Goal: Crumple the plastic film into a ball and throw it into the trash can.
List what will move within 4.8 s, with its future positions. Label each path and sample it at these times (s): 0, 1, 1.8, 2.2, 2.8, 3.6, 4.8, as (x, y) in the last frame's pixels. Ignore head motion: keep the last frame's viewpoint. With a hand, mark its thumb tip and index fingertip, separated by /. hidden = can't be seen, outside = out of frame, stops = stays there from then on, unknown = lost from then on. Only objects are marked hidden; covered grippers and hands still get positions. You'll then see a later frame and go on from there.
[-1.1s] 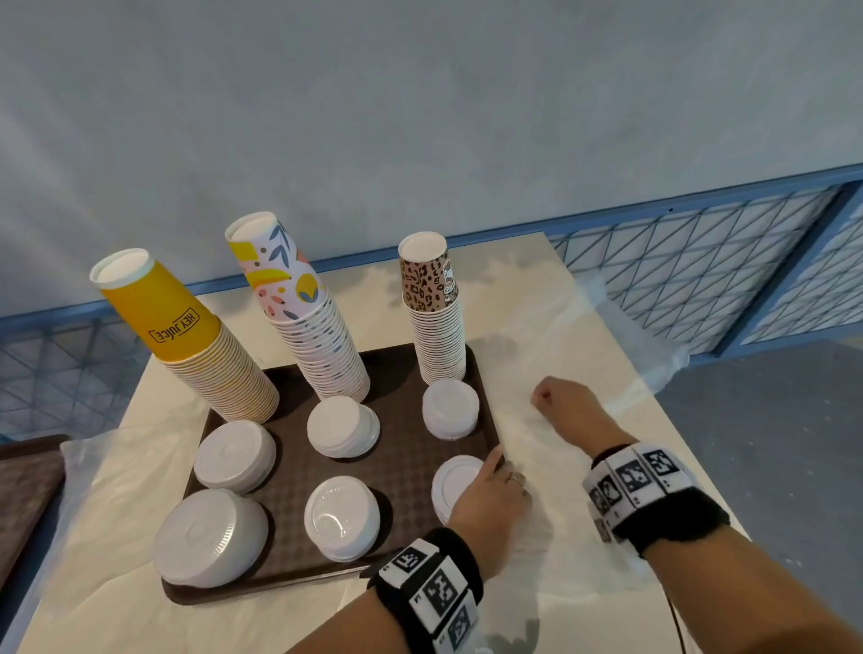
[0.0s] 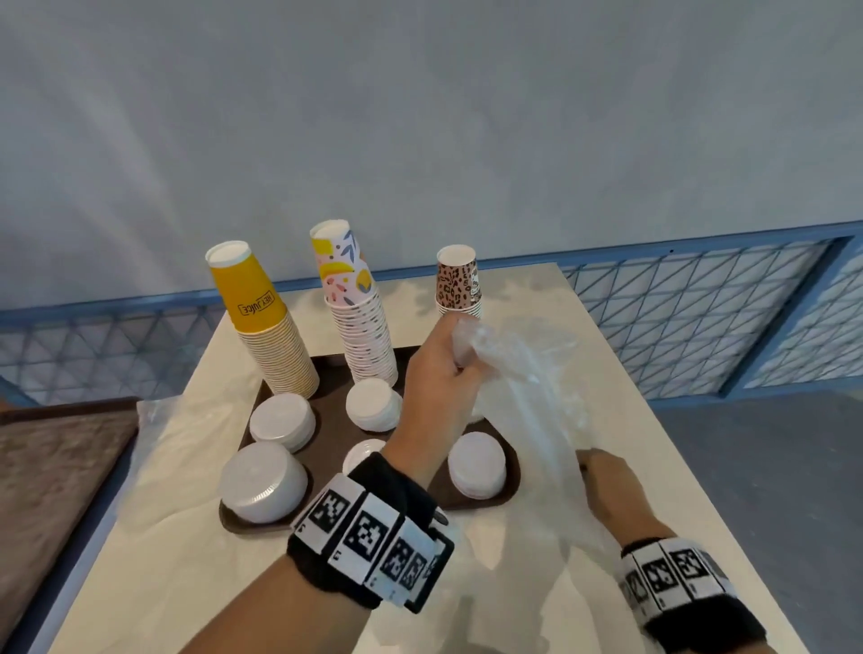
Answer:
translucent plastic film: (537, 405) (287, 479) (249, 525) (73, 610) (62, 590) outside outside
left hand: (493, 358)/(496, 337) (192, 462)/(154, 482) (133, 549)/(165, 495) outside outside outside outside
right hand: (567, 473)/(568, 475) (404, 631)/(424, 548) (117, 580)/(140, 523) outside/(246, 592) (182, 509)/(195, 510) (3, 470)/(11, 457) outside

